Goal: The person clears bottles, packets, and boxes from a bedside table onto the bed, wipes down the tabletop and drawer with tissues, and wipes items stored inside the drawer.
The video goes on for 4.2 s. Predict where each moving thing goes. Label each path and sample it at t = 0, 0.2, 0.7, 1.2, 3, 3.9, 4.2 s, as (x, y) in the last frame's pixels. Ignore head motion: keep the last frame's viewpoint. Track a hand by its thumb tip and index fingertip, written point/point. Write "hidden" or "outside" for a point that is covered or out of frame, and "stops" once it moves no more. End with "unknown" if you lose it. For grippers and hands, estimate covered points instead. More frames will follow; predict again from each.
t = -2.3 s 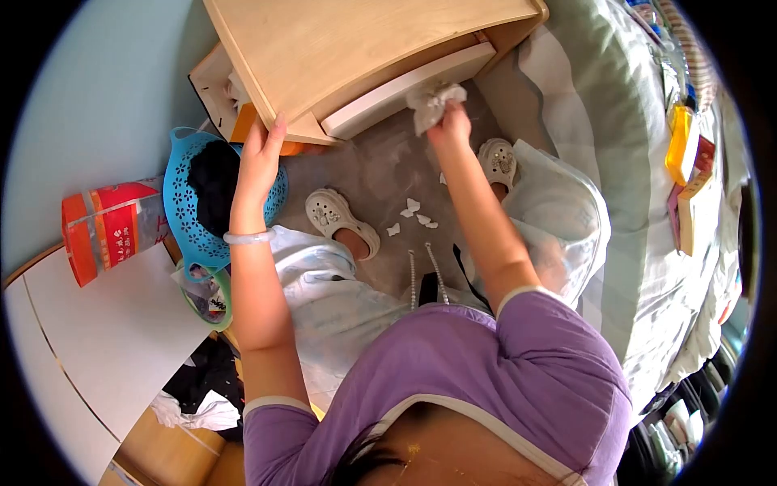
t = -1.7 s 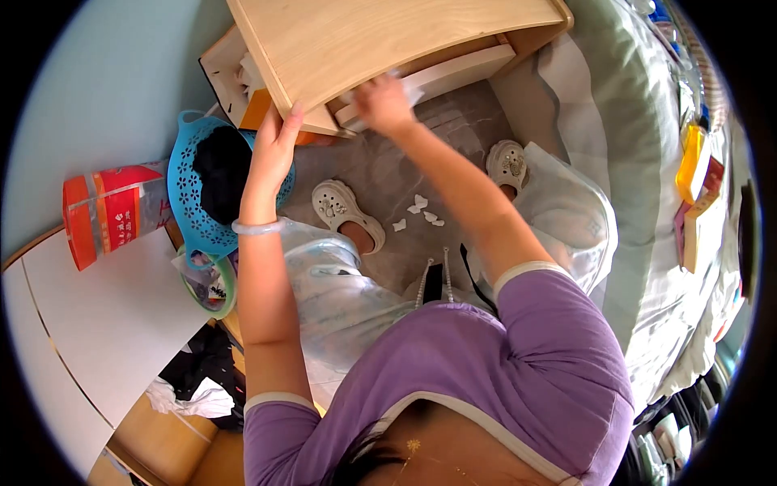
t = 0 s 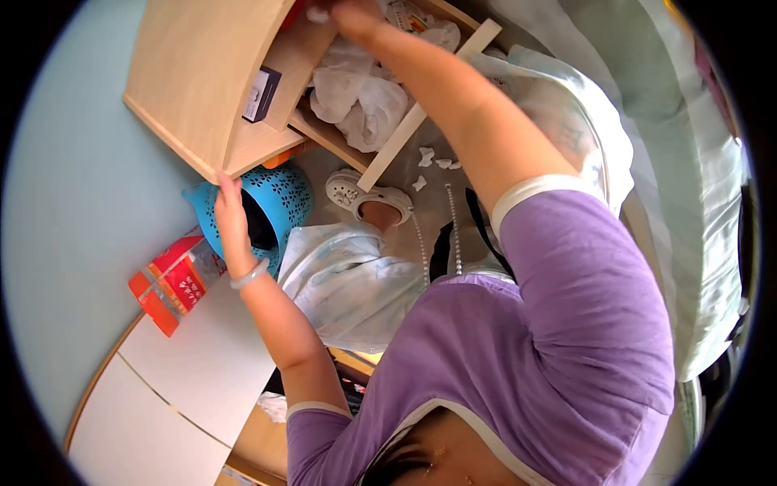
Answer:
crumpled white tissue: (318, 13) (320, 5) (294, 63) (303, 40) hidden hidden hidden
white and purple product box: (260, 95) (260, 95) (261, 85) (263, 78) (318, 164) (225, 280) (192, 251)
left hand: (225, 173)/(236, 171) (292, 154)/(300, 153) (271, 97)/(240, 99) (279, 69)/(225, 84) (349, 230)/(277, 207) (274, 332)/(224, 336) (239, 295)/(194, 305)
right hand: (321, 8)/outside outside (301, 78)/(288, 68) (314, 43)/(301, 29) (335, 4)/outside (259, 57)/(248, 50) (251, 67)/(240, 60)

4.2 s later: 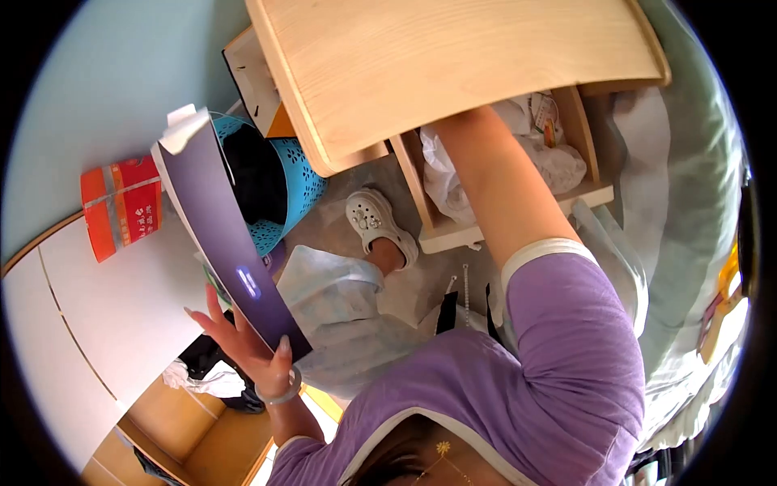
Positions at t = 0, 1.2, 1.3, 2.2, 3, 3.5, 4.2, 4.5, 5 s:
crumpled white tissue: hidden (568, 61) (551, 58) (561, 142) outside (328, 76) (354, 206) (370, 8) outside
white and purple product box: (227, 237) (474, 197) (473, 169) (422, 105) (397, 93) (398, 88) (403, 85) (401, 88) (401, 79)
left hand: (288, 337)/(190, 305) (421, 277)/(368, 253) (416, 259)/(361, 218) (445, 229)/(284, 200) (440, 202)/(293, 197) (444, 202)/(290, 191) (440, 203)/(294, 195) (444, 200)/(302, 187) (442, 203)/(299, 183)
right hand: (395, 43)/(388, 27) (574, 69)/(571, 56) (552, 58)/(553, 47) (555, 191)/(571, 139) (409, 8)/outside (358, 105)/(313, 77) (405, 216)/(347, 206) (403, 20)/(353, 0) outside

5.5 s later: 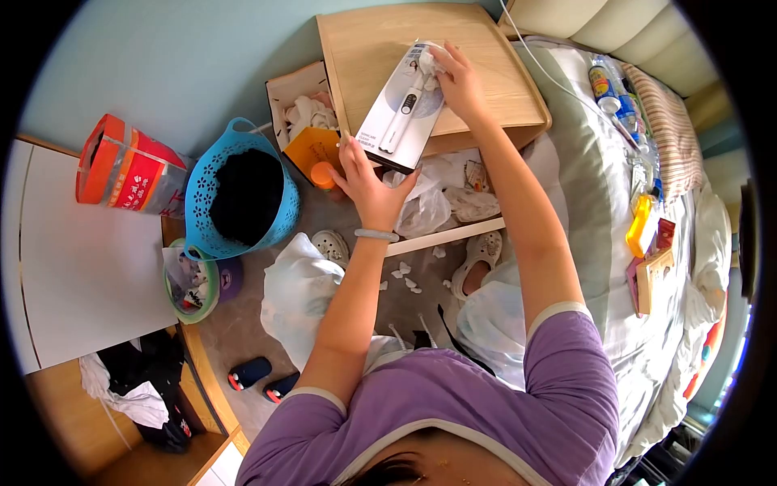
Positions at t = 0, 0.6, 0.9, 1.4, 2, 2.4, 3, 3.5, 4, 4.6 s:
crumpled white tissue: (430, 63) (416, 40) (358, 133) (423, 57) (401, 88) (456, 183) (489, 199) (475, 138) hidden hidden
white and purple product box: (408, 104) (408, 108) (412, 102) (406, 105) (407, 100) (405, 95) (411, 88) stops
left hand: (416, 173)/(351, 138) (417, 173)/(349, 138) (416, 173)/(348, 141) (416, 173)/(348, 138) (423, 169)/(348, 137) (411, 160)/(348, 131) (471, 213)/(463, 172) (436, 174)/(427, 149) (424, 151)/(411, 128) (411, 146)/(391, 133)
right hand: (437, 71)/(434, 49) (433, 46)/(415, 30) (387, 139)/(360, 125) (438, 66)/(420, 50) (415, 98)/(394, 81) (464, 193)/(458, 174) (490, 206)/(492, 195) (476, 142)/(475, 133) (452, 137)/(450, 131) (379, 111)/(376, 110)

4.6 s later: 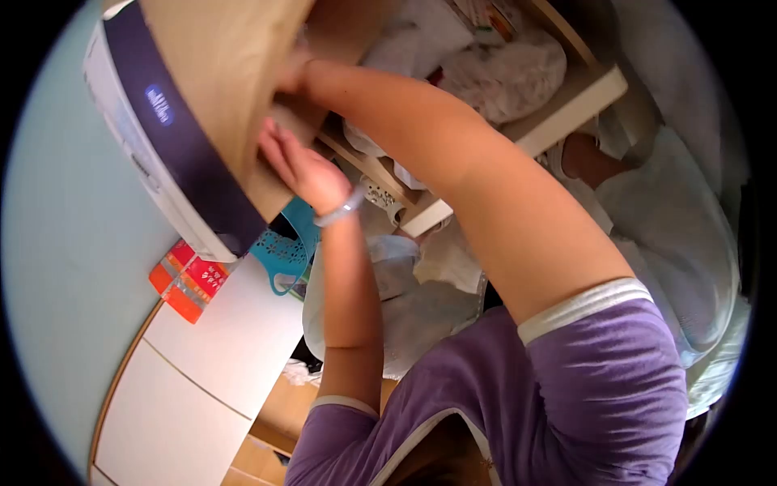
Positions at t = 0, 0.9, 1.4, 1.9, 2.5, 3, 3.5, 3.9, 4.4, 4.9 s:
crumpled white tissue: hidden (299, 77) outside outside (320, 33) (346, 23) (377, 13) (405, 7) (555, 92) (596, 286)
red gift box: outside outside outside outside (275, 35) (303, 27) (315, 20) (362, 144) (378, 217) (435, 345)
red oval plastic container: hidden hidden hidden hidden (222, 43) (252, 50) (290, 62) (326, 75) (430, 186) (488, 317)
left hand: (281, 129)/(258, 121) (306, 172)/(268, 139) (299, 10)/(254, 16) outside (268, 88)/(229, 94) (270, 83)/(237, 88) (243, 105)/(256, 98) (305, 180)/(310, 154) (390, 243)/(390, 206) (424, 328)/(421, 291)
right hand: (244, 74)/(248, 66) (314, 91)/(292, 88) outside outside (329, 43)/(318, 34) outside outside (407, 14)/outside (570, 95)/(538, 41) (620, 295)/(596, 237)

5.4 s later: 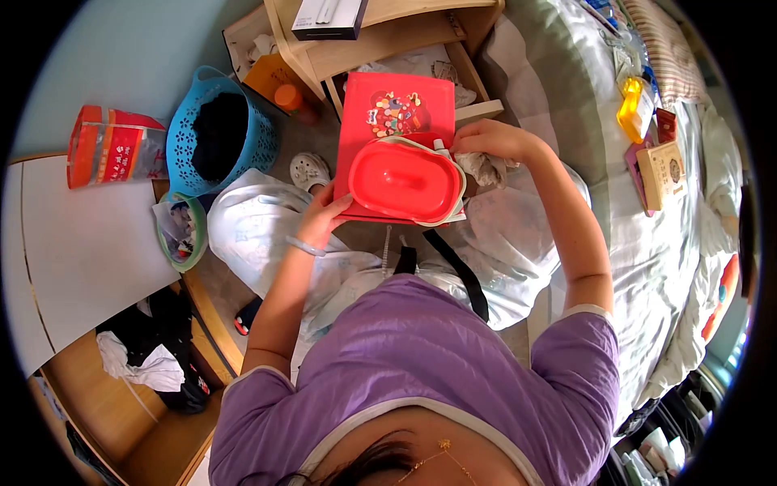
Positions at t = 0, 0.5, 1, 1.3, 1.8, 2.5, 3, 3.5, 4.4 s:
crumpled white tissue: (486, 165) (483, 168) (521, 72) (510, 26) (475, 53) (167, 135) (141, 244) (154, 251) (143, 189)
red gift box: (398, 143) (402, 145) (398, 136) (392, 137) (390, 148) (210, 160) (136, 210) (142, 227) (183, 268)
red oval plastic container: (407, 181) (410, 176) (447, 25) outside outside stops
left hand: (349, 198)/(351, 178) (355, 195)/(357, 178) (357, 181)/(361, 168) (353, 183)/(357, 170) (345, 191)/(349, 176) (177, 218)/(188, 194) (140, 264)/(140, 248) (156, 276)/(153, 264) (177, 322)/(177, 300)
right hand: (457, 150)/(459, 156) (458, 148)/(460, 153) (500, 38)/(500, 55) outside/(494, 4) (491, 27)/(478, 31) (183, 134)/(155, 126) (142, 255)/(127, 265) (165, 254)/(145, 265) (147, 217)/(147, 198)

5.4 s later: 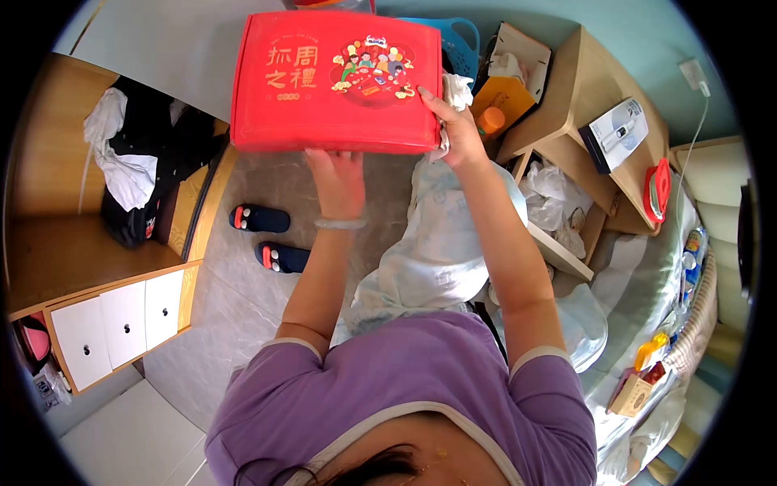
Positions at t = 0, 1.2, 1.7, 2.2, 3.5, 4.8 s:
crumpled white tissue: (455, 97) (446, 80) (380, 24) (297, 69) (499, 100) (581, 180)
red gift box: (338, 80) (365, 112) (360, 112) (382, 110) (360, 84) (499, 63)
left hand: (303, 149)/(310, 121) (323, 134)/(339, 123) (325, 151)/(319, 127) (343, 139)/(328, 115) (303, 99)/(329, 95) (432, 82)/(457, 80)
right hand: (425, 92)/(428, 72) (444, 94)/(440, 58) (393, 43)/outside (319, 86)/(282, 55) (515, 83)/(509, 66) (615, 167)/(586, 137)

